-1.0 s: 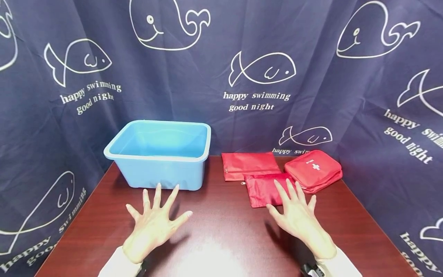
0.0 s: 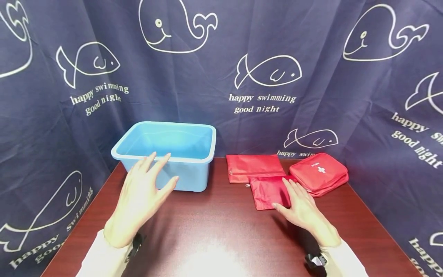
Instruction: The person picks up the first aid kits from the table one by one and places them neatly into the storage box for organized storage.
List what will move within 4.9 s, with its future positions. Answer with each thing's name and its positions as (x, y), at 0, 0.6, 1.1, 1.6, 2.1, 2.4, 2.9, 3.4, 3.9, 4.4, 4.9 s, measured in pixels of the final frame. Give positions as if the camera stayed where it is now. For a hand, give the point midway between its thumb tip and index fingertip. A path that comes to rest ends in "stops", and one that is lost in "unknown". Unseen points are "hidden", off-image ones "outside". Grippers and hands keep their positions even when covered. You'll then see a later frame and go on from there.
small dark red first aid pouch: (273, 192) (273, 192) (273, 192) (273, 192) (273, 192) (274, 191) (273, 189) (272, 184) (270, 179) (270, 177) (274, 179)
left hand: (177, 168) (175, 158) (176, 160) stops
right hand: (284, 193) (281, 196) (282, 200) (284, 198) (283, 197) (286, 197) (286, 196) (283, 192) (284, 187) (288, 183) (292, 177)

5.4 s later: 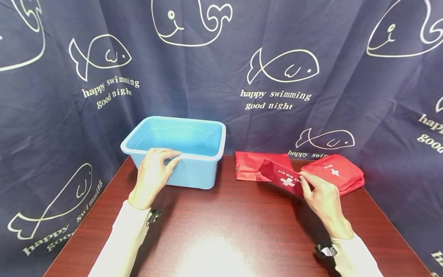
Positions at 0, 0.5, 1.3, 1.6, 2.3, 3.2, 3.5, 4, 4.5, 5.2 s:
small dark red first aid pouch: (285, 178) (283, 170) (254, 142) (237, 128) (206, 114) (192, 127) (191, 131) (189, 139) (185, 147) hidden
right hand: (306, 176) (306, 168) (277, 139) (261, 125) (225, 110) (207, 119) (205, 122) (202, 129) (199, 137) (223, 126)

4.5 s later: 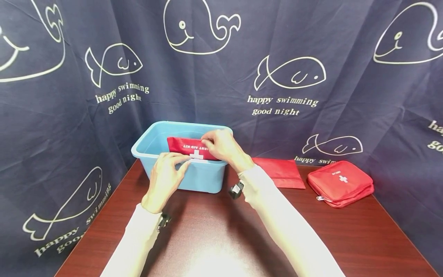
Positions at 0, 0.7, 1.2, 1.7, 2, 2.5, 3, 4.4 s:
right hand: (207, 141) (231, 131) (259, 142) (268, 155) (265, 159) (262, 164) (258, 170) (252, 176)

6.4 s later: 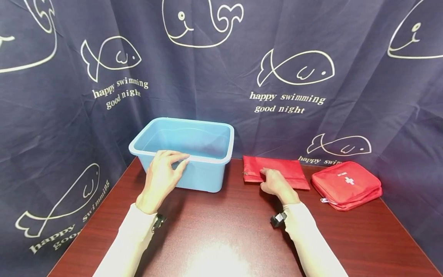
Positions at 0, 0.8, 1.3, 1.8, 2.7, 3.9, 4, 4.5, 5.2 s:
long flat red zipper pouch: (276, 171) (276, 170) (276, 169) (275, 165) (276, 155) (273, 157) (272, 154) (268, 143) (255, 132)
right hand: (267, 177) (268, 176) (269, 171) (272, 161) (285, 145) (290, 138) (289, 135) (284, 122) (269, 110)

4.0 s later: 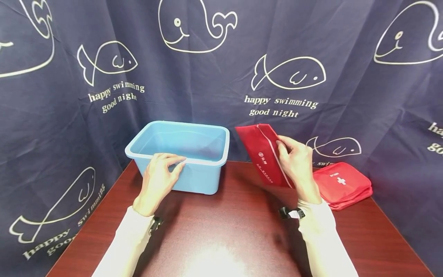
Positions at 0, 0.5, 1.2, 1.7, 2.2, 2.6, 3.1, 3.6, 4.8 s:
long flat red zipper pouch: (266, 156) (262, 146) (249, 135) (237, 122) (214, 111) (202, 110) (195, 118) (193, 123) (188, 130)
right hand: (282, 138) (277, 125) (263, 113) (250, 97) (225, 86) (212, 84) (201, 94) (196, 101) (189, 109)

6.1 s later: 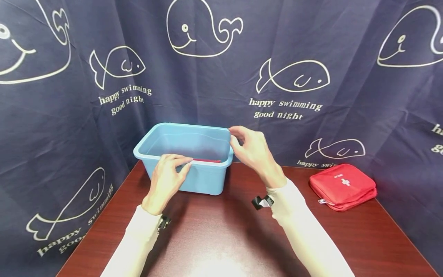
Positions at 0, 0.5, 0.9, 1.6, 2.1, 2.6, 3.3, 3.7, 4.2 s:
right hand: (235, 133) (259, 155) (281, 167) (315, 176) (331, 185) (332, 194) (333, 196) (336, 196) (338, 192)

